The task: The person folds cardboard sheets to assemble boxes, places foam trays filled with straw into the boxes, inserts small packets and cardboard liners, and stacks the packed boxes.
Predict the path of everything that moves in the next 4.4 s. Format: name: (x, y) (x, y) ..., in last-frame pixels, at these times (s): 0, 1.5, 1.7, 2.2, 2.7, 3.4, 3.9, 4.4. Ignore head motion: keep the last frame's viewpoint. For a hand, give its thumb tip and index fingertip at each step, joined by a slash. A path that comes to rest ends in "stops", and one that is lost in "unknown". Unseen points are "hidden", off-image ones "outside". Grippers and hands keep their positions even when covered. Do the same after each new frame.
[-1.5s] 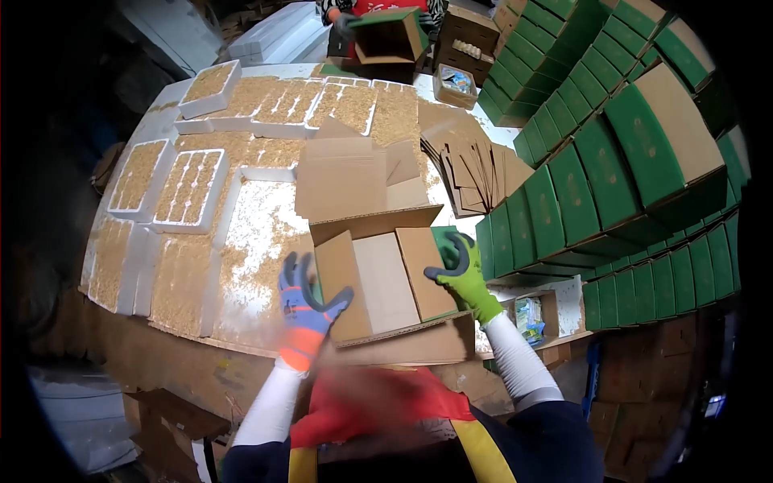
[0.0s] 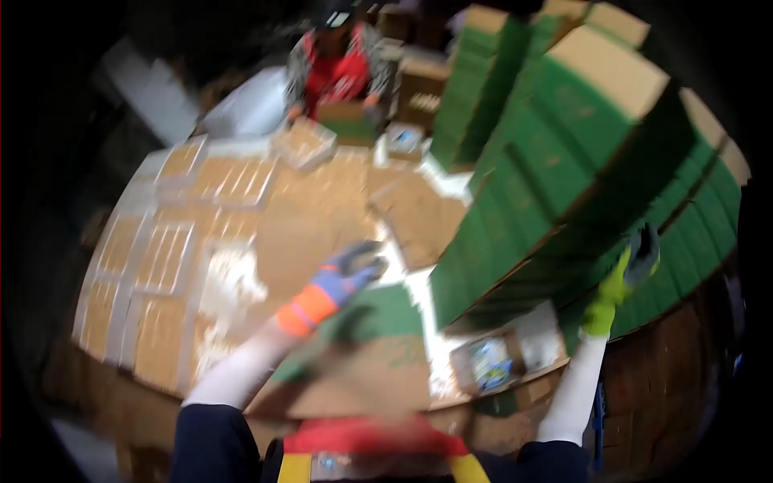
green and brown cardboard box: (353, 356) (306, 327) (319, 328) (315, 320) (327, 337) (320, 336) (284, 344) (333, 349)
white foam tray of straw: (163, 256) (163, 256) (163, 256) (163, 256) (163, 256) (163, 256) (180, 279) (231, 265)
left hand: (368, 270)/(365, 247) (295, 385)/(305, 352) (283, 335)/(289, 314) (292, 323)/(296, 300) (289, 328)/(260, 304) (291, 350)/(270, 328) (268, 343)/(259, 317) (275, 348)/(267, 325)
right hand: (619, 239)/(632, 228) (304, 276)/(312, 264) (307, 270)/(306, 244) (340, 333)/(333, 305) (388, 286)/(395, 298) (197, 250)/(193, 232) (185, 250)/(196, 248) (261, 232)/(278, 235)

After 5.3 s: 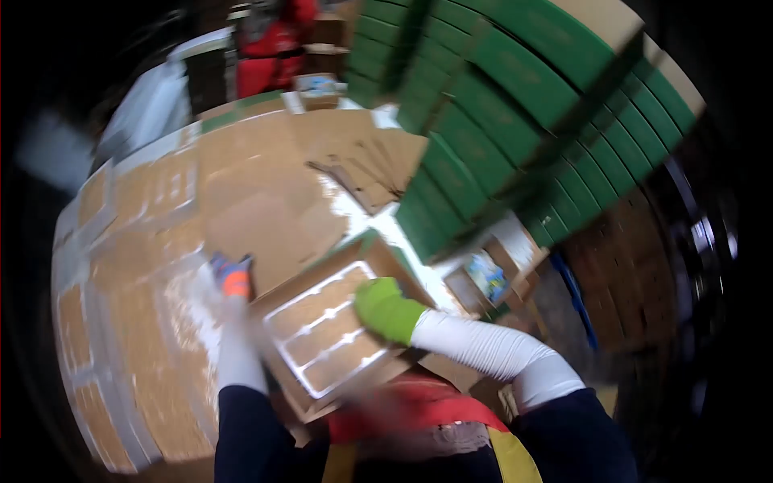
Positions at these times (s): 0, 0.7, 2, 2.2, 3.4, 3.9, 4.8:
green and brown cardboard box: (338, 332) (338, 332) (338, 332) (338, 332) (335, 308) outside outside
brown cardboard liner sheet: (256, 235) (210, 221) (336, 328) (338, 325) (321, 308) hidden hidden
left hand: (250, 258)/(218, 253) (185, 260)/(175, 247) (319, 354)/(308, 326) (342, 344)/(338, 312) (279, 336)/(266, 323) outside (241, 323)/(209, 323)
right hand: (364, 314)/(369, 300) (485, 261)/(491, 255) (426, 245)/(418, 235) (409, 251)/(401, 242) (382, 281)/(379, 250) (624, 66)/(621, 60) (492, 242)/(492, 210)

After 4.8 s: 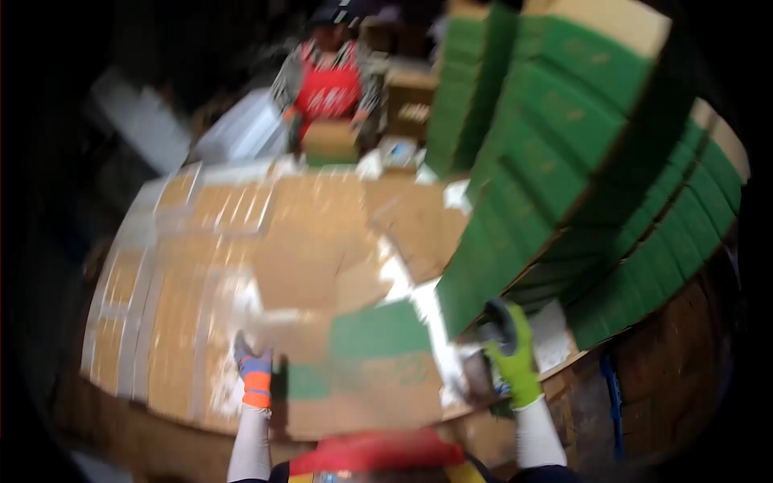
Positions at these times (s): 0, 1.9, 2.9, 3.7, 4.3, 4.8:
green and brown cardboard box: (360, 368) (323, 350) (343, 350) (339, 334) (344, 407) (337, 376)
white foam tray of straw: (106, 353) (106, 353) (106, 353) (118, 363) (303, 347) (312, 354)
left hand: (264, 337)/(239, 325) (301, 356)/(288, 329) (300, 366)/(280, 353) (296, 382)/(289, 367) (290, 379)/(281, 351) (262, 364)/(266, 346)
right hand: (484, 331)/(495, 301) (344, 357)/(314, 324) (325, 270)/(320, 241) (122, 345)/(137, 332) (382, 351)/(392, 325) (363, 350)/(384, 323)

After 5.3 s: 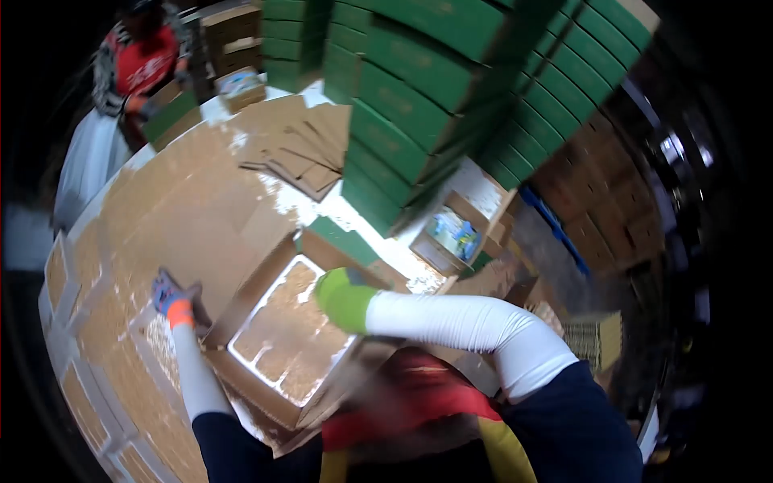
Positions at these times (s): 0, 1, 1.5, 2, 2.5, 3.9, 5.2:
green and brown cardboard box: (436, 7) (436, 7) (436, 7) (436, 7) (436, 7) outside hidden
green and brown cardboard box: (296, 336) (337, 360) (295, 336) (266, 227) hidden outside hidden
brown cardboard liner sheet: (205, 260) (282, 298) (287, 346) hidden hidden hidden hidden
stack of green boxes: (417, 109) (417, 109) (417, 109) (417, 109) (417, 109) (501, 11) (473, 55)
left hand: (195, 289)/(158, 268) (299, 378)/(298, 353) (272, 380)/(248, 361) (186, 293)/(202, 260) unknown
right hand: (340, 306)/(332, 297) (348, 299)/(336, 251) (336, 317)/(319, 297) (334, 156)/(309, 130) outside outside outside

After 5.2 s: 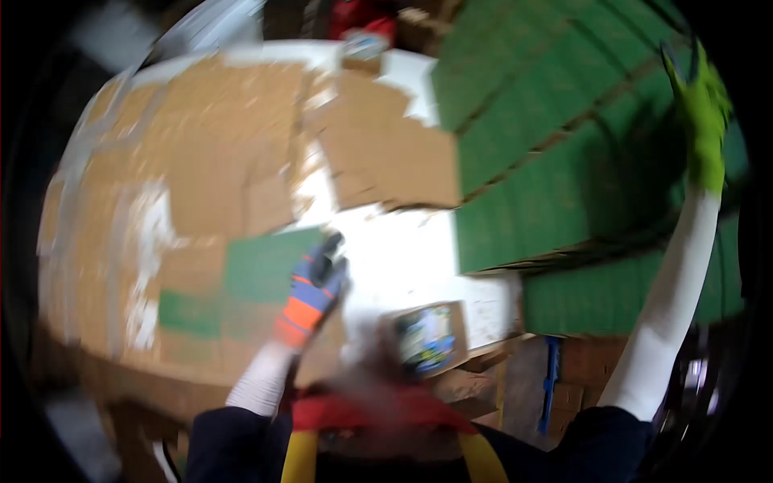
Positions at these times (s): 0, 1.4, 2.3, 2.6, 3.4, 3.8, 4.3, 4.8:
green and brown cardboard box: (242, 302) (242, 302) (167, 320) (170, 319) (155, 310) (158, 285) (169, 278) (159, 285)
small cardboard box of packets: (425, 339) (337, 348) (337, 341) (303, 313) (264, 236) stops
stack of green boxes: (580, 193) (100, 387) stops
left hand: (343, 266)/(333, 237) (134, 346)/(129, 337) (138, 371)/(117, 339) (140, 371)/(120, 341) (98, 360)/(88, 336) (99, 336)/(69, 290) (61, 365)/(47, 333) (118, 317)/(117, 297)

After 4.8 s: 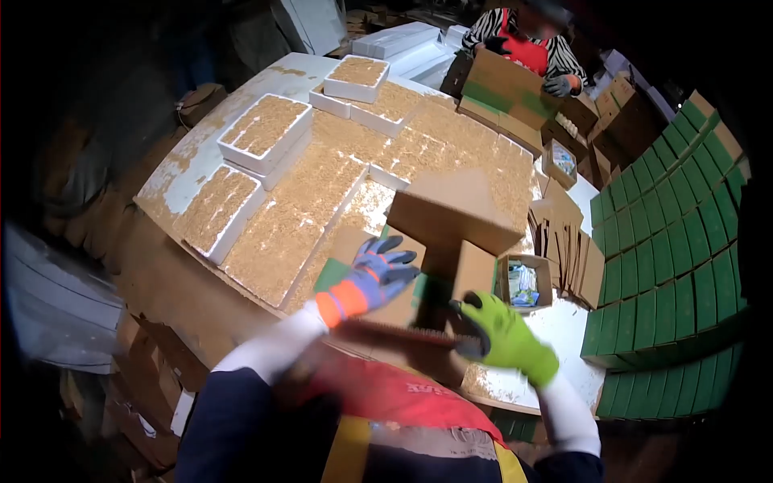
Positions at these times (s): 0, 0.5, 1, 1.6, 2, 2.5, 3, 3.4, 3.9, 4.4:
green and brown cardboard box: (432, 278) (437, 287) (437, 292) (456, 263) (466, 325) (439, 317) (403, 357) (399, 358) (407, 307) (407, 307)
white foam tray of straw: (217, 210) (217, 210) (217, 210) (218, 211) (265, 243) (271, 230) (444, 287) (434, 303) (419, 300) (407, 308)
brown cardboard liner sheet: (453, 193) (453, 193) (453, 193) (453, 193) (453, 193) (453, 193) (453, 193) (453, 193) (453, 193) (438, 215)
left hand: (404, 287)/(415, 269) (413, 268)/(367, 234) (395, 283)/(371, 260) (402, 304)/(407, 288) (392, 299)/(390, 286) (383, 295)/(376, 286) (362, 283)/(359, 257) (362, 282)/(359, 260) (384, 201)/(382, 186) (403, 198)/(399, 184)
right hand: (460, 352)/(463, 301) (476, 278)/(501, 242) (464, 359)/(476, 337) (253, 188)/(261, 187) (310, 251)/(317, 260) (292, 213)/(317, 211) (495, 300)/(501, 293) (483, 313)/(490, 308) (458, 313)/(477, 312) (542, 283)/(546, 283)

